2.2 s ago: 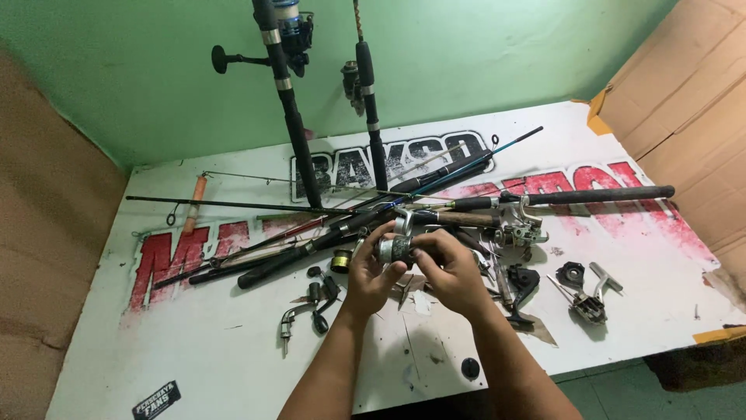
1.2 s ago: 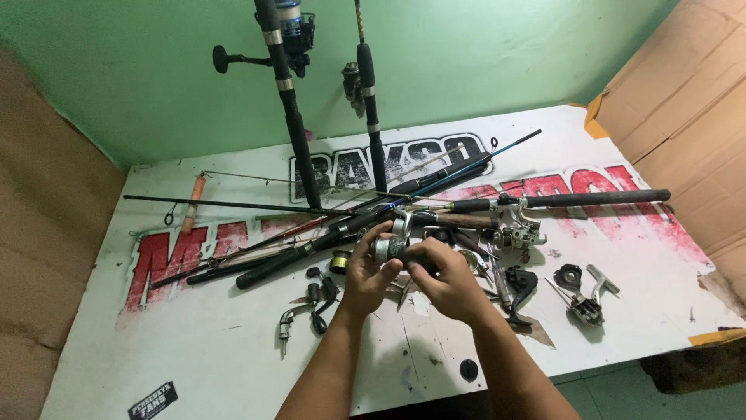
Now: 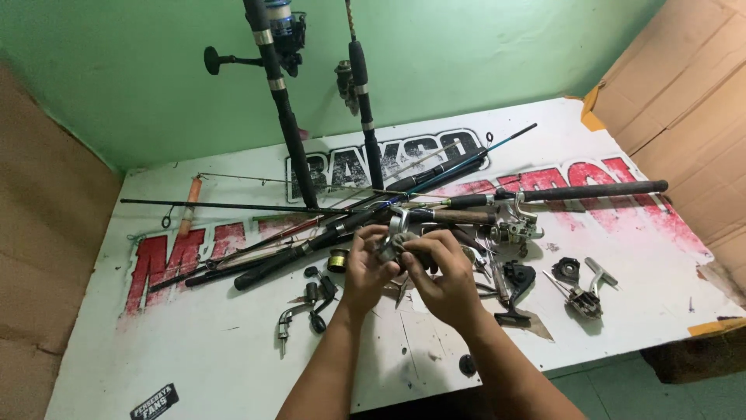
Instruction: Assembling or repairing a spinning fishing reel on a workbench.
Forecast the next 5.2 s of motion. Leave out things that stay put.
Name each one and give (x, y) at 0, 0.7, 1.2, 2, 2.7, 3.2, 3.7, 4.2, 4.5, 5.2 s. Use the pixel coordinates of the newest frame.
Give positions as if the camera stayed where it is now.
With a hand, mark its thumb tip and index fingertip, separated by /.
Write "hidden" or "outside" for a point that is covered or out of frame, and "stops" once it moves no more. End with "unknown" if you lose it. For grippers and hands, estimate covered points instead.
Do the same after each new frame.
small gray piece of sandpaper: (407, 243) (407, 241) (406, 240) (405, 244) (390, 246) (385, 245) (398, 246) (392, 241) stops
left hand: (399, 268)/(387, 227) (391, 254)/(387, 226) (383, 251)/(393, 220) (386, 246)/(384, 212) (370, 246)/(384, 224) (358, 242)/(385, 226) (360, 247)/(386, 220) (375, 250)/(384, 222) (371, 248)/(385, 224) (378, 255)/(384, 230)
right hand: (404, 253)/(403, 244) (408, 245)/(407, 238) (404, 252)/(403, 245) (398, 258)/(399, 238) (386, 267)/(384, 252) (385, 268)/(384, 256) (397, 257)/(396, 246) (391, 258)/(390, 246) (390, 262)/(389, 251) (387, 267)/(385, 256)

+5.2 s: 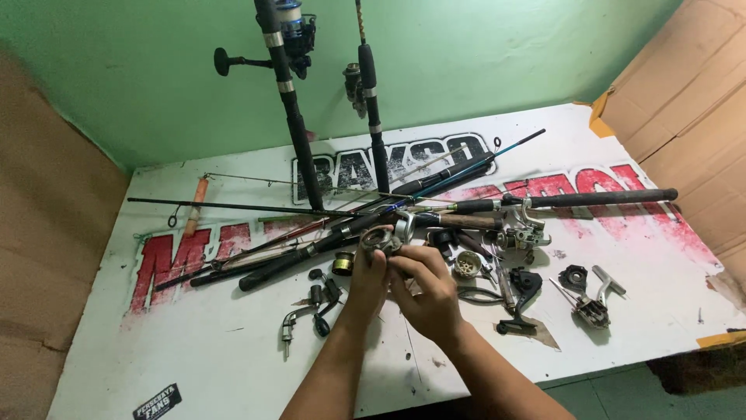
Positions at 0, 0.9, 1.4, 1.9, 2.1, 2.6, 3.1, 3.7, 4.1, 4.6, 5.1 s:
silver and black reel spool: (378, 241) (379, 242) (381, 242) (378, 244) (376, 244) (376, 244) (379, 243) (388, 249) (382, 252) (385, 252) (389, 253)
small gray piece of sandpaper: (393, 246) (391, 245) (394, 245) (394, 243) (393, 244) (392, 243) (386, 246) (404, 245) (398, 260) (404, 254) (405, 258)
left hand: (380, 257)/(387, 232) (374, 247)/(384, 231) (380, 251)/(384, 234) (375, 250)/(381, 227) (371, 252)/(383, 234) (376, 253)/(386, 242) (360, 241)/(382, 229) (409, 264)/(390, 225) (371, 247)/(385, 229) (389, 252)/(390, 236) (397, 253)/(395, 235)
right hand: (389, 269)/(388, 258) (391, 270)/(389, 259) (391, 266)/(388, 258) (397, 261)/(393, 249) (396, 261)/(392, 252) (394, 261)/(390, 252) (386, 269)/(382, 258) (403, 262)/(405, 249) (395, 276)/(391, 260) (414, 259)/(404, 249) (415, 270)/(401, 262)

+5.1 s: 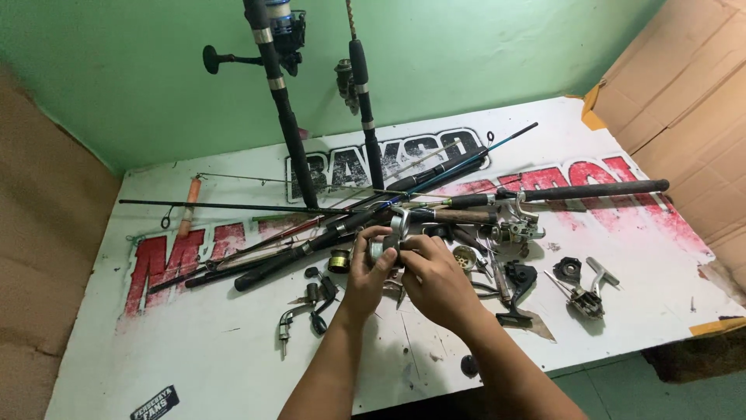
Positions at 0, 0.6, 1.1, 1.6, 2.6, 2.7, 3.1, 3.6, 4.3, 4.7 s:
small gray piece of sandpaper: (399, 254) (402, 248) (405, 245) (397, 248) (410, 262) (411, 264) stops
right hand: (410, 266)/(395, 258) (413, 261)/(402, 245) (407, 254)/(403, 241) (407, 252)/(396, 247) (411, 268)/(396, 260) (410, 265)/(394, 261) (395, 271)/(394, 256) (401, 267)/(397, 256) (402, 267)/(398, 257) (412, 270)/(397, 257)

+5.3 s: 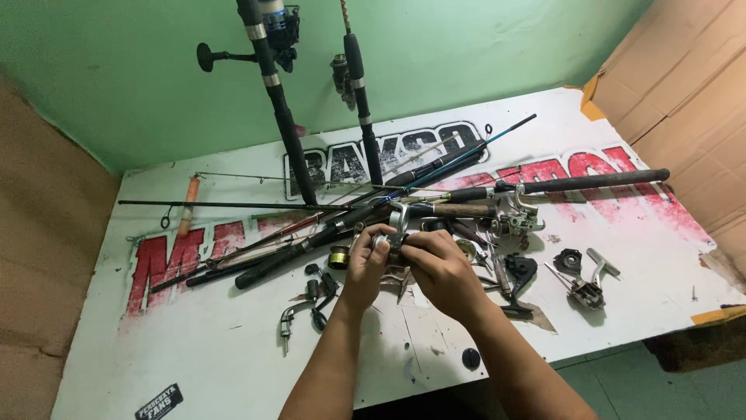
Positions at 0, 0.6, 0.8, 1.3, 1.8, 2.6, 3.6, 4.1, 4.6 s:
small gray piece of sandpaper: (404, 253) (419, 273) (418, 257) (420, 257) (422, 259) (408, 255) (417, 256) (436, 238) (398, 248)
left hand: (386, 245)/(395, 234) (385, 248)/(393, 234) (390, 254)/(390, 232) (408, 262)/(397, 234) (405, 264)/(394, 236) (390, 246)/(403, 237) (399, 255)/(400, 244) (392, 246)/(384, 216) (372, 242)/(382, 219)
right hand: (414, 255)/(398, 250) (414, 273)/(400, 262) (417, 268)/(404, 251) (414, 268)/(410, 247) (413, 271)/(408, 251) (409, 255)/(402, 245) (410, 249)/(415, 246) (425, 242)/(429, 228) (385, 266)/(377, 255)

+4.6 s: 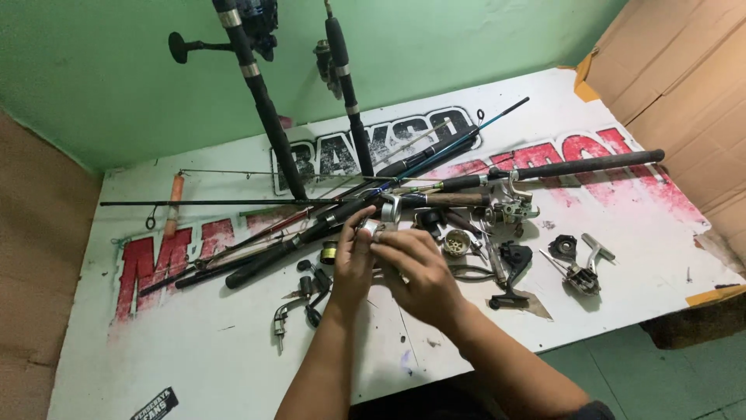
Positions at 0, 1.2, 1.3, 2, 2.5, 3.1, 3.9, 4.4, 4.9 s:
silver and black reel spool: (373, 233) (379, 228) (376, 235) (338, 282) (367, 306) (373, 315) stops
small gray piece of sandpaper: (389, 239) (397, 231) (390, 239) (401, 237) (394, 256) (383, 267) (387, 263) (401, 231) (399, 249)
silver reel rotor with bail arm: hidden hidden hidden (346, 262) (346, 262) (346, 266) (349, 253) (356, 238) (360, 245)
left hand: (363, 234)/(374, 209) (380, 238)/(373, 211) (377, 232)/(374, 209) (350, 295)/(329, 269) (369, 329)/(363, 296) (355, 284)/(331, 257) (364, 272)/(319, 244) (366, 260)/(338, 235) (365, 268)/(344, 239)
right hand: (377, 258)/(368, 247) (389, 246)/(386, 235) (388, 256)/(381, 246) (405, 247)/(395, 245) (397, 268)/(388, 262) (376, 289)/(377, 280) (378, 275)/(377, 268) (379, 241)/(391, 216) (374, 258)/(376, 232)

